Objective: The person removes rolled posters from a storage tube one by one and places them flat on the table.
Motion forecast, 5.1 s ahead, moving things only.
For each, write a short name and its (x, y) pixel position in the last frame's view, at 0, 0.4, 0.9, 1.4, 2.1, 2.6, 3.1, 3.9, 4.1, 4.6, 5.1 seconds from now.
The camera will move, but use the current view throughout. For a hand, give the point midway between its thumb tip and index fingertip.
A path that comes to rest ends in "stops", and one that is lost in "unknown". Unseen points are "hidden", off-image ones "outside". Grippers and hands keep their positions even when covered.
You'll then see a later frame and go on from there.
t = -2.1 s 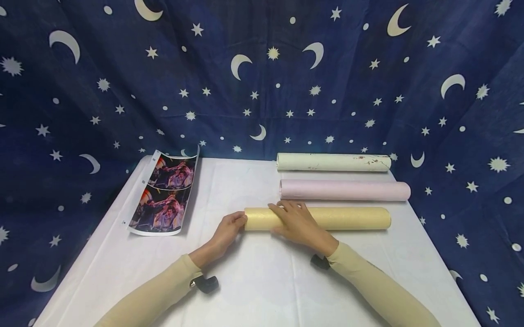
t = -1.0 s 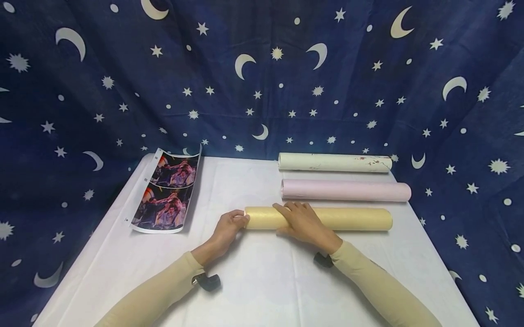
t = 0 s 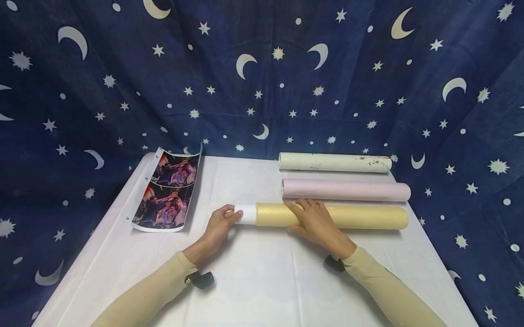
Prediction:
yellow poster tube: (332, 216) (337, 214) (345, 211) (353, 210) (362, 211) (364, 212) (366, 213) (364, 218) (361, 217) (355, 204) (351, 191)
pink poster tube: (346, 190) (346, 190) (346, 190) (346, 190) (346, 190) (346, 190) (346, 190) (346, 190) (346, 190) (346, 190) (342, 173)
poster with purple group photos: (246, 214) (247, 211) (249, 205) (250, 202) (249, 196) (246, 194) (241, 191) (221, 174) stops
left hand: (242, 214) (241, 211) (236, 204) (232, 200) (219, 190) (207, 184) (194, 181) (164, 173) stops
right hand: (288, 216) (293, 214) (300, 210) (308, 208) (318, 206) (321, 205) (323, 206) (322, 213) (319, 213) (316, 204) (315, 192)

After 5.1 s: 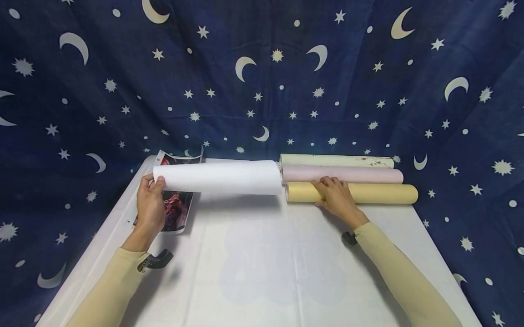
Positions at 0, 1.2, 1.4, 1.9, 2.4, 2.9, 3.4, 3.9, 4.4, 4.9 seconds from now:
poster with purple group photos: (219, 177) (264, 201) (269, 205) (271, 201) (271, 178) (258, 179) (263, 182) (266, 184) (268, 191) (269, 193)
left hand: (160, 175) (215, 171) (220, 174) (220, 174) (214, 165) (246, 185) (245, 187) (243, 188) (235, 184) (237, 189)
right hand: (316, 193) (311, 188) (306, 192) (300, 202) (296, 193) (270, 203) (264, 207) (292, 188) (299, 193) (304, 197)

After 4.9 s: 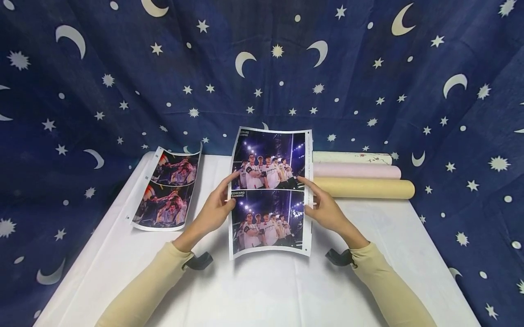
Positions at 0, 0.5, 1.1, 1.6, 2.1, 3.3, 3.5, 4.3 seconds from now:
poster with purple group photos: (269, 190) (270, 192) (259, 189) (246, 187) (237, 185) (234, 185) (234, 185) (234, 191)
left hand: (238, 186) (235, 189) (229, 187) (217, 185) (210, 183) (208, 179) (208, 178) (214, 175)
right hand: (304, 193) (312, 196) (296, 196) (283, 192) (273, 189) (264, 187) (263, 187) (268, 183)

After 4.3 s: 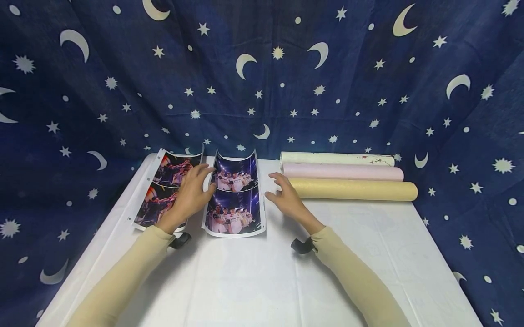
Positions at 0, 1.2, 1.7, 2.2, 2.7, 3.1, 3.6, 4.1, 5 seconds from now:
white floral poster tube: (338, 159) (338, 159) (338, 159) (338, 159) (338, 159) (338, 159) (337, 159) (337, 158) (345, 149)
left hand: (215, 176) (262, 159) (268, 153) (270, 150) (275, 149) (278, 151) (281, 153) (284, 150) (305, 130)
right hand: (269, 184) (315, 170) (320, 161) (319, 153) (315, 151) (317, 152) (316, 158) (316, 157) (335, 148)

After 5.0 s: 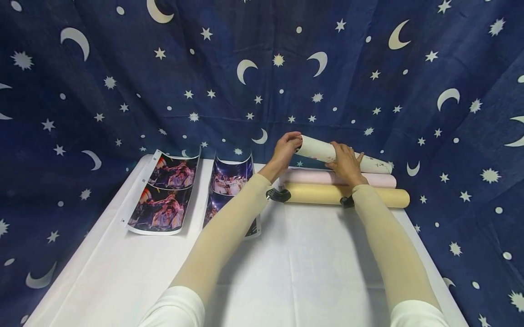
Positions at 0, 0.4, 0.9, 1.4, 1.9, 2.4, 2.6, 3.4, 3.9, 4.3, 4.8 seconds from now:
white floral poster tube: (342, 155) (345, 153) (343, 151) (342, 154) (342, 162) (341, 179) (341, 187) (336, 213) (331, 215) stops
left hand: (303, 136) (298, 140) (289, 142) (281, 145) (275, 156) (272, 173) (271, 181) (268, 205) stops
right hand: (332, 153) (330, 150) (323, 150) (318, 153) (315, 162) (313, 179) (313, 187) (309, 213) (305, 217) (303, 217) (294, 214)

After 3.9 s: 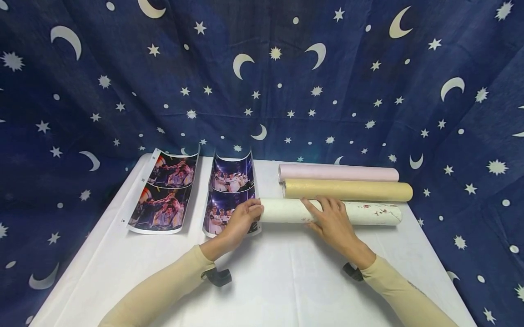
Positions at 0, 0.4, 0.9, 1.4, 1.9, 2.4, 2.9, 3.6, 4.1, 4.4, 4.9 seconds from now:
white floral poster tube: (331, 212) (329, 213) (328, 213) (327, 213) (329, 212) (332, 211) (337, 211) (347, 210) (349, 212) (350, 213) (354, 214)
rolled white poster: hidden hidden hidden (254, 208) (251, 205) (249, 203) (246, 201) (243, 198) (241, 196) (239, 196) (238, 192)
left hand: (266, 206) (266, 205) (265, 206) (260, 207) (253, 204) (246, 202) (236, 199) (220, 193) (212, 189) (208, 187) (199, 183)
right hand: (305, 214) (304, 214) (294, 211) (293, 212) (296, 209) (299, 208) (303, 207) (311, 206) (313, 207) (316, 208) (320, 208)

